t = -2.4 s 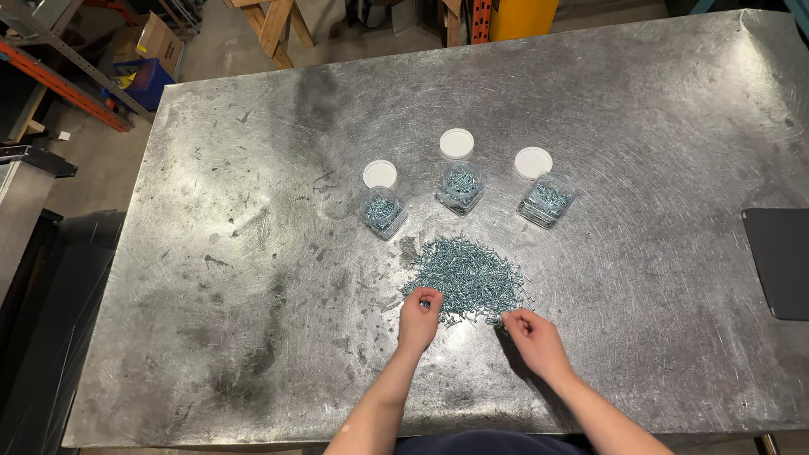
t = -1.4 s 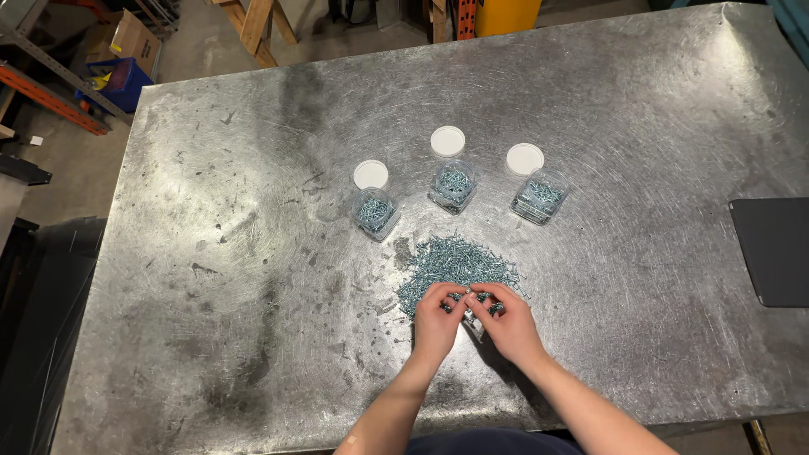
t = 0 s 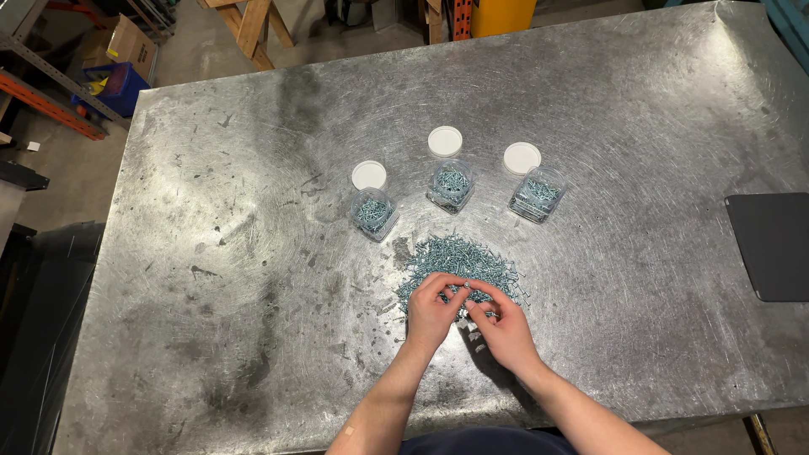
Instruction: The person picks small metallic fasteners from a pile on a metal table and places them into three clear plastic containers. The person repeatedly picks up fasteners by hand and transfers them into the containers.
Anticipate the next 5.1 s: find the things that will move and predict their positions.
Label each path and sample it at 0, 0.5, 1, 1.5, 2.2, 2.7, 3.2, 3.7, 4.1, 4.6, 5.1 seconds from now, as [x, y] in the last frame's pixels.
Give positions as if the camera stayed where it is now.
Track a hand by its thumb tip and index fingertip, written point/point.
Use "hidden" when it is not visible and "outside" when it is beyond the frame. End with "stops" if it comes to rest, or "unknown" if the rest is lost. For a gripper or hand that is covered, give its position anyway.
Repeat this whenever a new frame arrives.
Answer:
small metal screw: [468, 284] [469, 287] [473, 290] [470, 288] [476, 294] [546, 210] [540, 184] hidden hidden hidden hidden
left hand: [468, 289]/[467, 285] [469, 294]/[466, 290] [467, 293]/[468, 289] [468, 290]/[466, 288] [476, 299]/[472, 295] [464, 320]/[465, 320] [437, 336]/[437, 336] [442, 334]/[441, 331] [447, 316]/[444, 309] [448, 315]/[442, 304] [447, 308]/[445, 306]
right hand: [470, 306]/[465, 283] [474, 304]/[472, 288] [476, 299]/[473, 288] [472, 302]/[469, 287] [480, 301]/[478, 291] [550, 212]/[547, 208] [544, 186]/[540, 184] [543, 210]/[547, 213] [544, 318]/[547, 324] [542, 343]/[544, 349] [539, 355]/[540, 362]

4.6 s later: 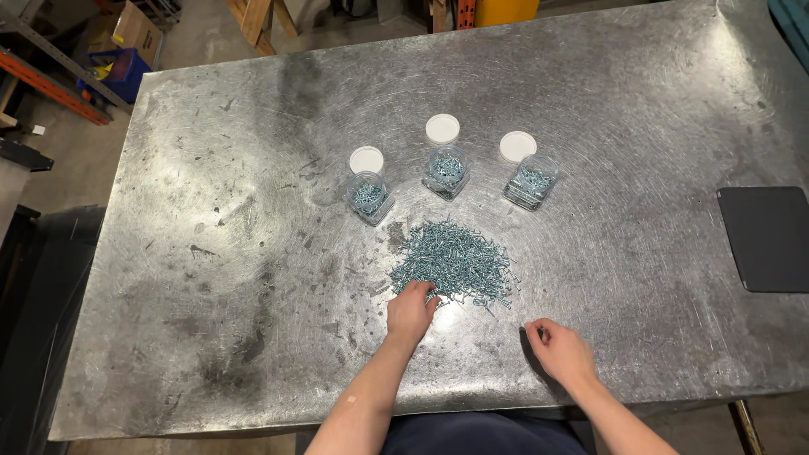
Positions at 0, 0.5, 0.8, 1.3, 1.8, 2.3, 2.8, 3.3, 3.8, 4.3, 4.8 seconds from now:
small metal screw: hidden hidden [429, 282] [429, 285] [459, 276] [464, 267] [460, 268] [460, 269] stops
left hand: [438, 298]/[432, 288] [437, 292]/[435, 289] [435, 284]/[433, 281] [441, 282]/[430, 270] [462, 282]/[455, 269] [463, 271]/[461, 266] [457, 268]/[456, 264] [460, 267]/[457, 266] [461, 272]/[454, 269] [462, 278]/[456, 271] [462, 281]/[457, 275]
right hand: [527, 327]/[530, 333] [524, 337]/[525, 345] [523, 334]/[523, 343] [492, 301]/[490, 298] [463, 285]/[461, 273] [467, 270]/[462, 261] [462, 280]/[460, 266] [462, 281]/[459, 265] [461, 282]/[457, 267] [463, 282]/[457, 271] [470, 286]/[464, 276]

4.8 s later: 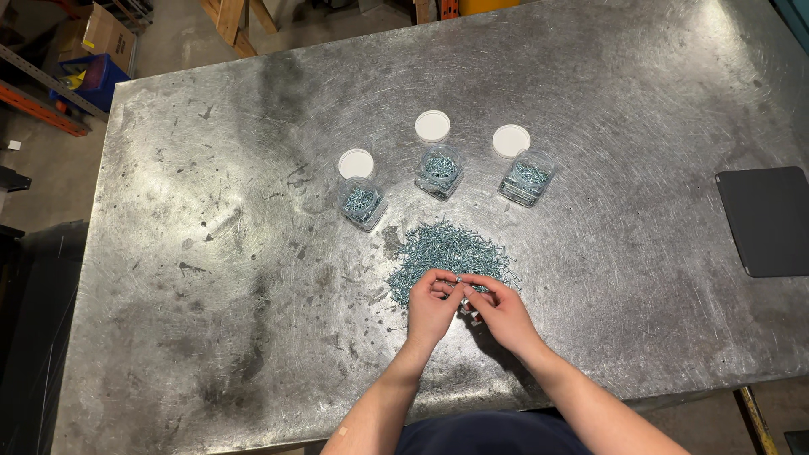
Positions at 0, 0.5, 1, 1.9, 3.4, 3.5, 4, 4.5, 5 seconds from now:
small metal screw: [459, 279] [463, 281] [464, 288] [538, 170] hidden hidden hidden hidden hidden
left hand: [462, 286]/[457, 280] [466, 292]/[461, 287] [467, 294]/[462, 290] [437, 322]/[430, 313] [444, 329]/[443, 322] [441, 332]/[441, 325] [429, 343]/[429, 337] [423, 344]/[423, 338] [440, 335]/[441, 329]
right hand: [471, 291]/[463, 280] [471, 292]/[462, 282] [471, 296]/[469, 288] [542, 172]/[538, 171] [486, 278]/[490, 268] [484, 279]/[486, 266] [453, 240]/[449, 234] [447, 242]/[448, 240] [471, 244]/[473, 242]

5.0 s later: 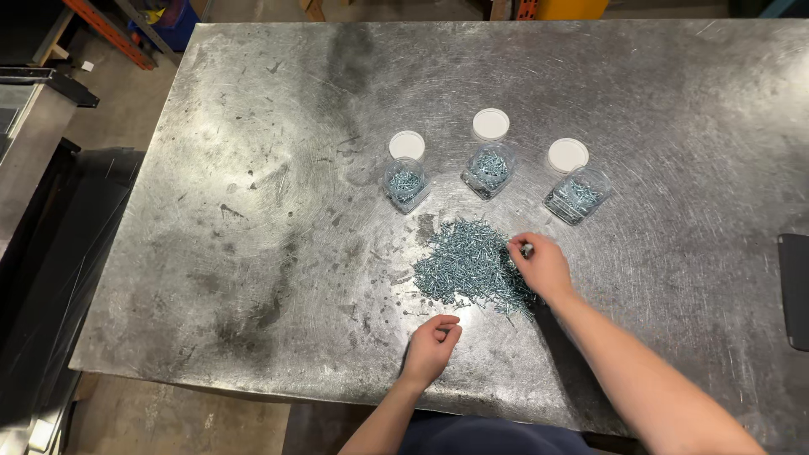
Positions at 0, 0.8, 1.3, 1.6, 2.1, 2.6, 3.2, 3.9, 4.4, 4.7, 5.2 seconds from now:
small metal screw: [509, 244] [492, 302] [488, 291] [490, 284] [493, 277] [495, 275] [498, 277] [498, 275] [498, 276] [497, 277] [513, 245]
left hand: [458, 328]/[460, 323] [492, 307]/[487, 308] [487, 298]/[489, 296] [485, 292]/[487, 286] [489, 280]/[491, 275] [492, 278]/[493, 274] [495, 281]/[496, 274] [494, 282]/[496, 275] [496, 282]/[496, 274] [496, 282]/[495, 275] [495, 264]/[495, 255]
right hand: [509, 247]/[510, 246] [495, 307]/[492, 296] [490, 296]/[489, 288] [491, 294]/[487, 284] [495, 286]/[492, 276] [496, 286]/[494, 275] [498, 287]/[498, 277] [498, 287]/[497, 274] [500, 288]/[498, 275] [498, 288]/[497, 277] [517, 247]/[516, 242]

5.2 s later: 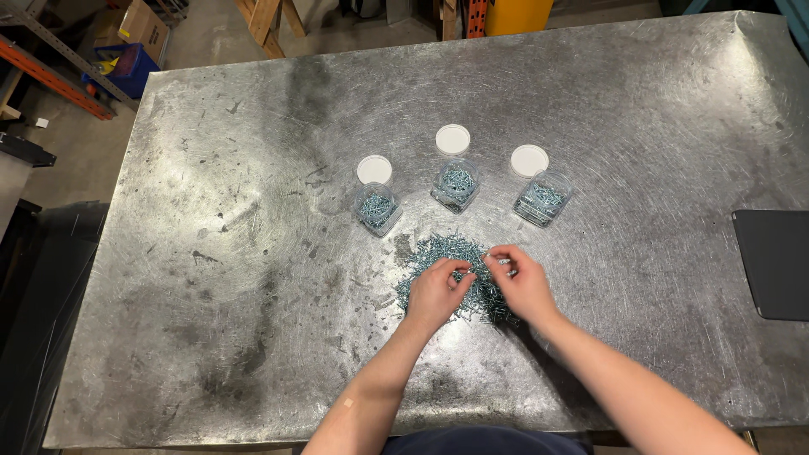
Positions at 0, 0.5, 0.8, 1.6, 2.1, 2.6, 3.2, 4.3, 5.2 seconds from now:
small metal screw: [485, 257] [560, 192] [552, 190] hidden hidden hidden hidden hidden hidden
small metal screw: hidden hidden hidden hidden hidden [470, 298] [464, 285] [473, 274] [471, 276]
left hand: [470, 277]/[469, 269] [425, 299]/[422, 291] [424, 306]/[421, 292] [423, 301]/[418, 296] [414, 295]/[414, 300] [469, 303]/[466, 300] [468, 289]/[468, 284] [472, 279]/[472, 274] [471, 280]/[469, 276]
right hand: [489, 258]/[488, 253] [566, 194]/[564, 192] [557, 197]/[555, 192] [524, 320]/[521, 315] [508, 323]/[503, 316] [474, 299]/[472, 292] [466, 291]/[465, 284] [474, 286]/[475, 274] [475, 288]/[475, 278]

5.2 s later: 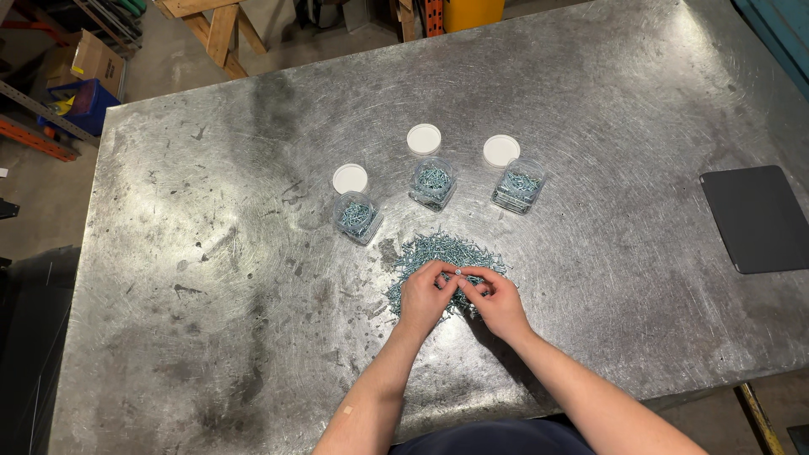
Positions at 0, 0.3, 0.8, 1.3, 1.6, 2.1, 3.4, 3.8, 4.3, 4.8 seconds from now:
small metal screw: [458, 272] [463, 276] [478, 264] [526, 177] [517, 179] hidden hidden hidden hidden hidden
small metal screw: hidden hidden hidden hidden hidden hidden hidden hidden [413, 291] [464, 293]
left hand: [458, 275]/[455, 272] [461, 281]/[459, 278] [462, 301]/[456, 293] [433, 317]/[431, 315] [425, 319]/[423, 319] [412, 311]/[410, 309] [410, 286]/[409, 289] [415, 290]/[411, 292] [420, 290]/[419, 290] [460, 300]/[457, 297]
right hand: [463, 283]/[462, 273] [463, 282]/[463, 274] [484, 265]/[480, 259] [529, 181]/[533, 180] [522, 182]/[524, 181] [515, 228]/[514, 222] [483, 352]/[482, 350] [484, 352]/[483, 350] [481, 333]/[477, 330] [472, 293]/[470, 289]

